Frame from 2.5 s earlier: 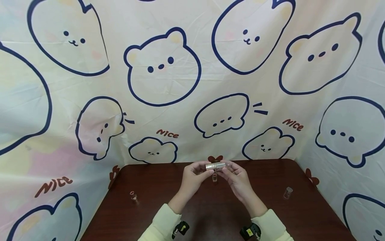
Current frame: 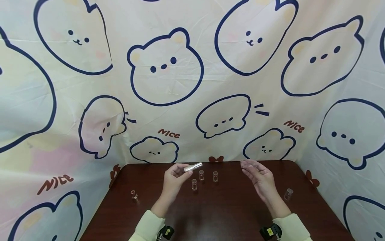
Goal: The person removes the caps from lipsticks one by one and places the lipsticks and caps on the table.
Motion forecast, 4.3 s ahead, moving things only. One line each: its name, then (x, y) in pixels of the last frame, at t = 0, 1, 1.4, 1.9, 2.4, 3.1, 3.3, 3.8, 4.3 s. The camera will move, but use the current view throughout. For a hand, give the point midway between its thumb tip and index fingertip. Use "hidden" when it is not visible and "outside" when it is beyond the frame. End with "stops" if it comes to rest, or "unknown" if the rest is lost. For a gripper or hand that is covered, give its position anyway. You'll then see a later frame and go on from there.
silver lipstick tube: (193, 167) (183, 171) (179, 173) (176, 176) (172, 178) (168, 181) (167, 182) (164, 185) (161, 188)
clear lipstick cap: (247, 164) (257, 164) (258, 165) (261, 166) (262, 168) (262, 174) (263, 175) (265, 179) (267, 181)
left hand: (187, 169) (176, 171) (174, 174) (171, 177) (168, 179) (164, 184) (163, 185) (160, 187) (156, 191)
right hand: (244, 163) (253, 163) (255, 165) (258, 165) (260, 167) (260, 173) (260, 175) (263, 178) (263, 181)

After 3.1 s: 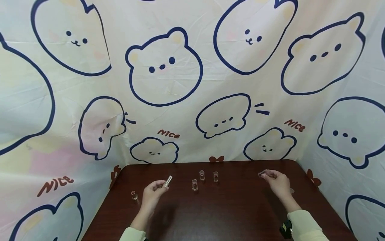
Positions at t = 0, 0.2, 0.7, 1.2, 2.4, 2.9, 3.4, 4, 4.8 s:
silver lipstick tube: (168, 181) (167, 182) (164, 185) (161, 189) (144, 197) (135, 199) (128, 202) (125, 204) (125, 207)
clear lipstick cap: (263, 173) (263, 175) (266, 179) (268, 181) stops
left hand: (164, 185) (163, 186) (160, 188) (157, 192) (141, 200) (132, 202) (126, 204) (124, 206) (123, 209)
right hand: (261, 173) (261, 174) (264, 178) (264, 181) (266, 184) stops

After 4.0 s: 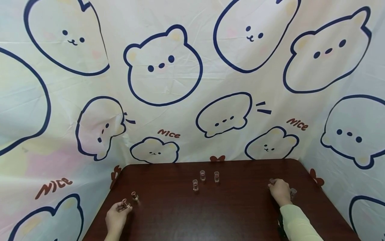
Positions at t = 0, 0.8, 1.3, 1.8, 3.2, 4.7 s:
right hand: (267, 186) (267, 185) (270, 180) (263, 173) (215, 175) (212, 177)

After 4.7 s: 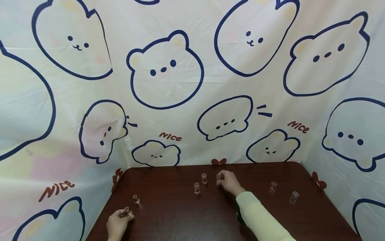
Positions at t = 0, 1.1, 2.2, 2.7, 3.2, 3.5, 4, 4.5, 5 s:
silver lipstick tube: (219, 181) (221, 174) (224, 172) (226, 171) (227, 169) stops
clear lipstick cap: (220, 177) (224, 171) (230, 168) (233, 167) stops
left hand: (126, 215) (127, 215) (125, 213) (123, 208) (128, 196) (136, 189) (153, 181) (171, 176) (185, 173)
right hand: (214, 180) (217, 173) (225, 169) (228, 168) stops

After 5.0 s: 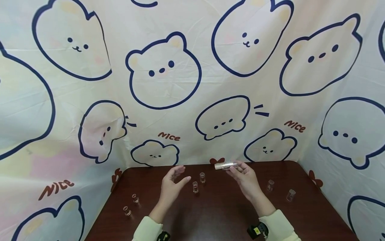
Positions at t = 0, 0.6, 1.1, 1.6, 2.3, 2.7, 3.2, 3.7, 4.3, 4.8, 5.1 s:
silver lipstick tube: (223, 166) (220, 165) (219, 164) (218, 165) (217, 165) (216, 166) (215, 166) (215, 167) (207, 165) (202, 167) (199, 168)
clear lipstick cap: (231, 165) (230, 164) (228, 163) (227, 164) (226, 164) (225, 164) (225, 165) (225, 165) (235, 162) (237, 163) (241, 164)
left hand: (183, 172) (193, 169) (201, 168) (207, 167) (212, 168) (212, 168) (210, 168) (210, 169) (201, 167) (197, 169) (194, 170)
right hand: (227, 164) (225, 163) (223, 163) (221, 164) (221, 164) (220, 165) (219, 165) (219, 165) (232, 161) (233, 162) (237, 163)

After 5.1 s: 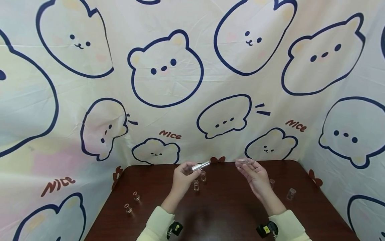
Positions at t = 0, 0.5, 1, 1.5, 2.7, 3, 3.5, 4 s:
silver lipstick tube: (201, 166) (198, 168) (194, 168) (191, 169) (183, 174) (181, 175) (177, 175) (171, 175)
clear lipstick cap: (242, 163) (248, 166) (255, 172) (262, 175) (272, 185) (273, 187) (276, 191) (277, 193)
left hand: (195, 168) (193, 171) (190, 170) (187, 170) (179, 176) (177, 177) (173, 178) (168, 178)
right hand: (238, 161) (245, 165) (253, 171) (260, 174) (270, 181) (271, 184) (275, 188) (276, 192)

